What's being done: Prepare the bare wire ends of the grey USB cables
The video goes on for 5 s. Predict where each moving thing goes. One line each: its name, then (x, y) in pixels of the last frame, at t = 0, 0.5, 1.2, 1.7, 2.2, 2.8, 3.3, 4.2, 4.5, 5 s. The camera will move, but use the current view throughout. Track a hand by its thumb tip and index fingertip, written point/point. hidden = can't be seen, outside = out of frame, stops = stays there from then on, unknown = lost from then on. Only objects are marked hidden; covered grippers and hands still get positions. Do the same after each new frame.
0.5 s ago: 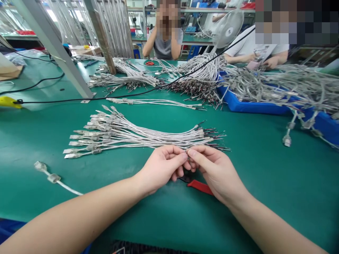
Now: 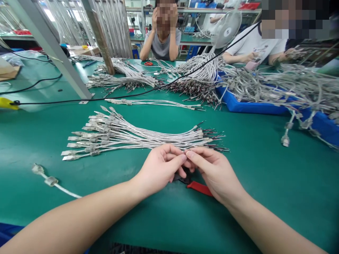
grey USB cable: (73, 194) (74, 193) (71, 194) (76, 193) (81, 193) (84, 192) (83, 192) (80, 192) stops
left hand: (191, 154)/(184, 158) (190, 153)/(185, 157) (186, 149)/(181, 158) (186, 150)/(182, 155) (194, 158)/(189, 163) (191, 155)/(192, 159) (191, 154)/(189, 161) (189, 151)/(182, 158) (190, 156)/(184, 163) (189, 151)/(181, 158)
right hand: (186, 152)/(185, 156) (187, 152)/(185, 153) (180, 156)/(177, 167) (184, 159)/(180, 165) (192, 150)/(191, 157) (195, 149)/(193, 152) (190, 152)/(188, 156) (192, 152)/(187, 154) (189, 154)/(190, 161) (195, 148)/(190, 154)

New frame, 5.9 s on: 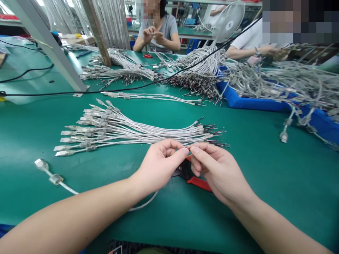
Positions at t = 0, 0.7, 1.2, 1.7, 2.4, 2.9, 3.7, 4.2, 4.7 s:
grey USB cable: (74, 192) (73, 191) (73, 191) (72, 193) (72, 193) (71, 193) (54, 197) (58, 193) (61, 189)
red-handled wire stripper: (191, 177) (191, 177) (191, 177) (191, 177) (191, 177) (191, 177) (191, 177) (211, 161) (188, 153)
left hand: (191, 147)/(185, 153) (193, 147)/(185, 154) (187, 145)/(181, 151) (191, 147)/(184, 151) (191, 146)/(186, 151) (193, 147)/(187, 152) (179, 133)/(173, 138) (175, 131)/(170, 136) (167, 124)/(164, 130)
right hand: (191, 146)/(190, 153) (198, 140)/(189, 147) (196, 142)/(187, 146) (190, 148)/(189, 152) (193, 149)/(195, 144) (192, 147)/(192, 151) (190, 176)/(186, 149) (207, 167)/(199, 154) (189, 150)/(179, 159)

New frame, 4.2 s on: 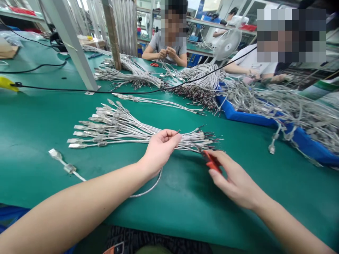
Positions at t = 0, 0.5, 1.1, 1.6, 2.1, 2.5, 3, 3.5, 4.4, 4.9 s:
grey USB cable: (82, 179) (88, 174) (95, 174) (102, 176) (104, 177) (105, 174) (103, 175) stops
red-handled wire stripper: (212, 162) (194, 153) (206, 148) (220, 146) (220, 147) (219, 147) (217, 149) stops
left hand: (183, 134)/(178, 138) (177, 127)/(174, 132) (185, 134)/(182, 138) (199, 148)/(196, 150) (202, 153)/(203, 156) (198, 151)/(196, 155) (202, 154)/(195, 161) (200, 153)/(198, 159) (196, 154)/(194, 156) (197, 150)/(192, 152)
right hand: (208, 168)/(200, 156) (195, 150)/(184, 158) (197, 153)/(193, 148) (200, 149)/(204, 144) (201, 149)/(202, 145) (201, 149)/(201, 146) (199, 152)/(200, 143) (202, 149)/(199, 143) (198, 150)/(199, 146) (199, 151)/(199, 146)

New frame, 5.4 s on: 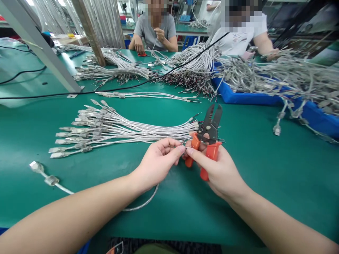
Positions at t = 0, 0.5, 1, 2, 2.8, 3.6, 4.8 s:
grey USB cable: (69, 191) (67, 191) (58, 191) (58, 191) (59, 191) (59, 191) (54, 192)
red-handled wire stripper: (207, 141) (204, 143) (190, 153) (183, 155) (183, 153) (186, 153) (193, 150)
left hand: (188, 146)/(182, 149) (195, 152)/(188, 156) (167, 122)/(167, 129) (170, 128)/(170, 130) (171, 129)/(171, 130) (171, 129)/(172, 130) (172, 126)/(172, 129)
right hand: (187, 147)/(190, 137) (187, 147)/(189, 139) (188, 153)/(182, 156) (177, 155)/(178, 163) (175, 155)/(175, 158) (176, 155)/(176, 155) (186, 149)/(189, 140)

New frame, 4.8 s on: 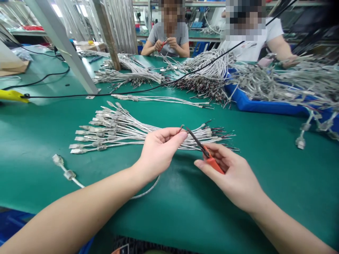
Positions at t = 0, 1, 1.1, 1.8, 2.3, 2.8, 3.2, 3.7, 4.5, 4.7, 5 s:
grey USB cable: (81, 185) (82, 185) (81, 187) (88, 187) (89, 188) (91, 187) stops
red-handled wire stripper: (209, 157) (197, 188) (199, 190) stops
left hand: (190, 131)/(189, 134) (185, 134)/(189, 138) (191, 138)/(193, 144) (211, 158)/(202, 172) (210, 158)/(203, 163) (205, 154)/(199, 159) (207, 156)/(202, 160) (208, 152)/(201, 159) (205, 159)/(207, 167) (207, 159)/(203, 166) (211, 159)/(203, 166)
right hand: (201, 155)/(204, 146) (195, 182)/(189, 162) (199, 168)/(192, 158) (204, 155)/(204, 164) (206, 154)/(202, 159) (204, 153)/(201, 157) (204, 152)/(202, 157) (206, 154)/(200, 154) (206, 153)/(205, 160) (205, 154)/(202, 158) (204, 155)/(202, 160)

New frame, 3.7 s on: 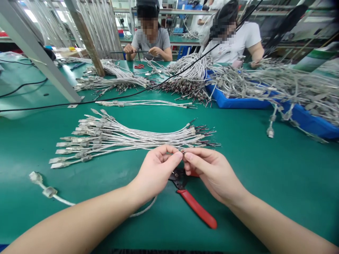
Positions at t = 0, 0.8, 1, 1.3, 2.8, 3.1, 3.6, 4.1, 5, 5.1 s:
left hand: (187, 151)/(182, 158) (186, 158)/(189, 165) (187, 157)/(185, 164) (190, 157)/(185, 164) (183, 150)/(181, 158) (184, 149)/(182, 156) (193, 163)/(187, 169) (192, 166)/(185, 168) (186, 151)/(183, 158) (186, 151)/(182, 158)
right hand: (185, 153)/(182, 153) (185, 152)/(186, 159) (185, 153)/(183, 157) (184, 154)/(183, 158) (175, 163)/(175, 173) (177, 164)/(175, 175) (188, 150)/(193, 166) (194, 146)/(188, 152) (192, 148)/(187, 157) (192, 149)/(187, 155)

